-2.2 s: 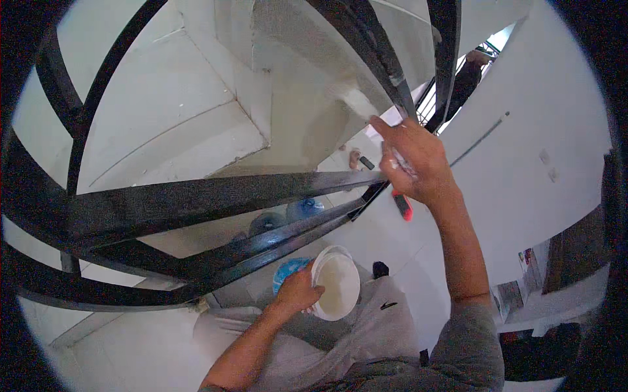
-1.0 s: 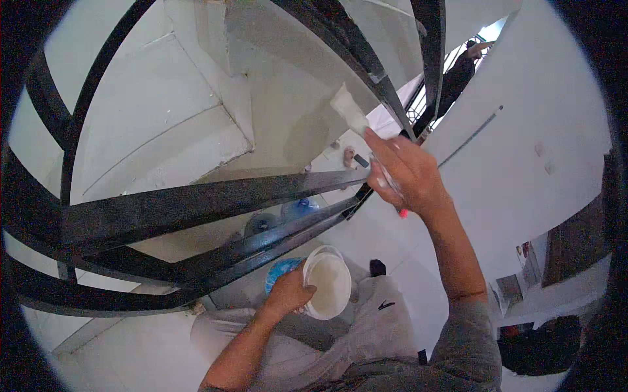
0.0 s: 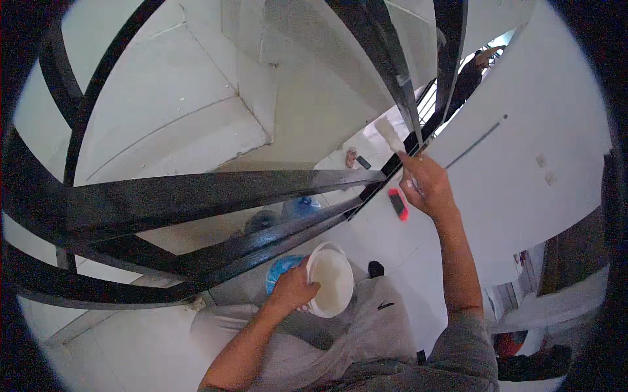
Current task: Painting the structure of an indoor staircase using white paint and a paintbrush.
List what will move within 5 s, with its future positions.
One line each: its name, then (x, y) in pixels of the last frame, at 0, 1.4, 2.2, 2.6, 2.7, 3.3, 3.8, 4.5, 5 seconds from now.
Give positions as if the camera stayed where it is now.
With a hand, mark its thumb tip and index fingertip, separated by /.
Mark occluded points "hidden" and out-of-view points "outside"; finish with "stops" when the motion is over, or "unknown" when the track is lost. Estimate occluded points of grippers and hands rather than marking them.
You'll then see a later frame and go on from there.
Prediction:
white paint bucket with blue label: (323, 280) (327, 282) (323, 282) (329, 273) (327, 272) (363, 267) (380, 278) (394, 278) (400, 266)
white paintbrush: (399, 152) (395, 158) (395, 148) (358, 267) (339, 271) (361, 250) (360, 280) (366, 282) (366, 273)
left hand: (319, 287)/(312, 263) (323, 290)/(317, 267) (316, 286)/(314, 264) (317, 280)/(312, 257) (315, 279)/(311, 256) (348, 283)/(332, 258) (372, 305)/(346, 281) (385, 303)/(361, 280) (389, 291)/(365, 267)
right hand: (405, 178)/(401, 152) (403, 176)/(395, 161) (401, 172)/(396, 148) (363, 275)/(359, 265) (341, 277)/(339, 269) (361, 256)/(357, 253) (363, 285)/(357, 281) (372, 284)/(365, 280) (368, 277)/(364, 277)

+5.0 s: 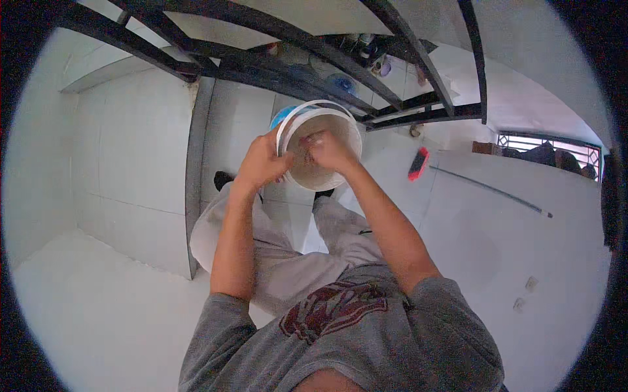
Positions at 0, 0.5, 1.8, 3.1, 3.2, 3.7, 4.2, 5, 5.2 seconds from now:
white paint bucket with blue label: (317, 147) (313, 127) (270, 106) (270, 118) (268, 120) (276, 126) (284, 130) (270, 131) (271, 127)
white paintbrush: (306, 143) (327, 149) (340, 90) (351, 32) (342, 44) (355, 49) (350, 40) (378, 70) (324, 25)
left hand: (289, 153)/(292, 121) (292, 144)/(287, 113) (258, 121)/(248, 93) (260, 131)/(251, 102) (261, 134)/(253, 108) (264, 139)/(258, 112) (270, 127)/(280, 108) (259, 125)/(272, 117) (261, 122)/(274, 112)
right hand: (304, 146)/(304, 146) (322, 153)/(319, 145) (374, 104)/(351, 96) (347, 55)/(351, 33) (342, 64)/(345, 42) (349, 69)/(354, 50) (347, 52)/(354, 40) (367, 71)/(379, 65) (322, 40)/(335, 29)

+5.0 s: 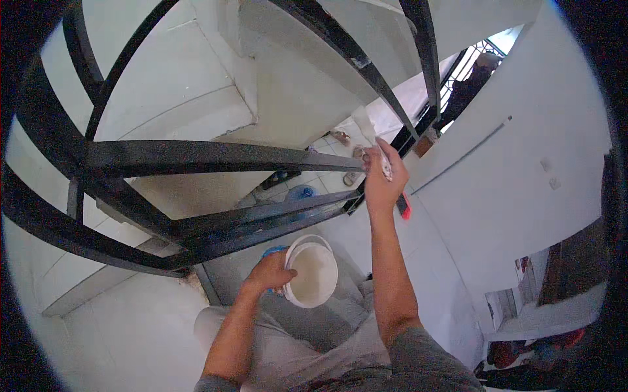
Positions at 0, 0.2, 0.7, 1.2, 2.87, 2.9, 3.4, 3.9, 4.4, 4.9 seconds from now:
white paint bucket with blue label: (306, 271) (301, 268) (305, 273) (295, 278) (286, 281) (287, 280) (286, 280) (288, 270) stops
white paintbrush: (376, 143) (325, 128) (350, 132) (347, 122) (302, 111) (307, 108) (308, 107) (303, 117) (311, 136) (299, 146)
left hand: (293, 273)/(296, 259) (289, 270)/(291, 254) (294, 272)/(298, 253) (286, 276)/(290, 260) (277, 276)/(286, 257) (278, 277)/(286, 258) (277, 277)/(284, 261) (281, 271)/(284, 252) (277, 272)/(280, 256) (276, 272)/(280, 255)
right hand: (369, 150)/(372, 139) (333, 143)/(338, 125) (351, 140)/(353, 128) (341, 125)/(350, 113) (315, 146)/(308, 111) (317, 144)/(314, 111) (321, 142)/(309, 111) (320, 144)/(308, 117) (330, 165)/(315, 135) (318, 171)/(304, 143)

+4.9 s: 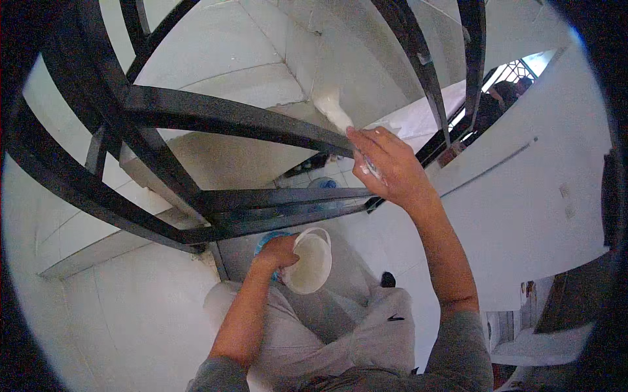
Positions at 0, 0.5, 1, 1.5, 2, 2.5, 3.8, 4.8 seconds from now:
white paintbrush: (348, 130) (364, 128) (350, 114) (352, 124) (375, 148) (385, 134) (396, 150) (417, 131)
right hand: (363, 158)/(355, 128) (370, 160)/(368, 126) (365, 150)/(354, 119) (366, 151)/(360, 118) (383, 167)/(377, 138) (389, 149)/(384, 133) (394, 160)/(397, 140) (407, 148)/(414, 131)

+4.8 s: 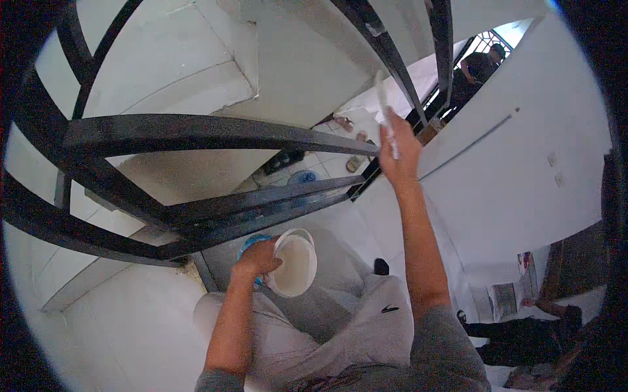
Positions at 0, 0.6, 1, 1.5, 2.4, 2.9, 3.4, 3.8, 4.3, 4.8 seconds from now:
white paintbrush: (387, 115) (334, 134) (329, 144) (353, 142) (362, 82) (377, 109) (391, 115) (390, 115) (376, 130) (423, 201)
right hand: (378, 134)/(384, 115) (352, 145)/(352, 125) (346, 158)/(340, 134) (378, 162)/(358, 141) (380, 121)/(367, 85) (390, 142)/(376, 114) (394, 128)/(390, 112) (398, 126)/(393, 113) (384, 137)/(379, 123) (430, 203)/(424, 194)

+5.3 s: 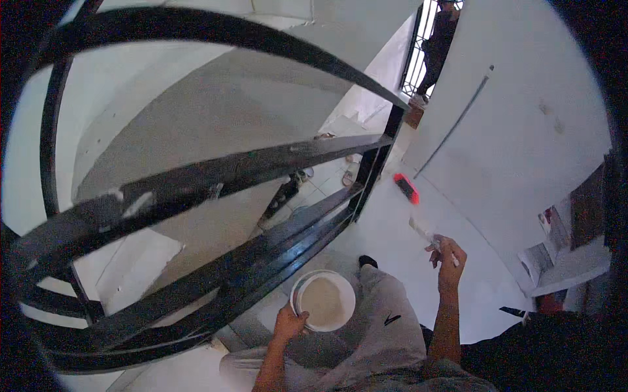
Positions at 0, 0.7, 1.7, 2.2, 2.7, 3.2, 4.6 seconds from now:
white paint bucket with blue label: (322, 301) (320, 289) (325, 288) (338, 265) (334, 258) (342, 267) (361, 266)
white paintbrush: (432, 241) (393, 279) (382, 269) (367, 226) (363, 210) (363, 251) (371, 226)
left hand: (310, 315)/(299, 297) (313, 301)/(302, 288) (316, 303)/(303, 288) (332, 284)/(308, 281) (336, 282)/(310, 282) (352, 293)/(324, 297) (375, 297)/(333, 304)
right hand: (446, 240)/(435, 240) (401, 272)/(394, 270) (392, 266)/(384, 271) (374, 217)/(367, 223) (369, 202)/(358, 209) (370, 255)/(359, 256) (376, 222)/(362, 225)

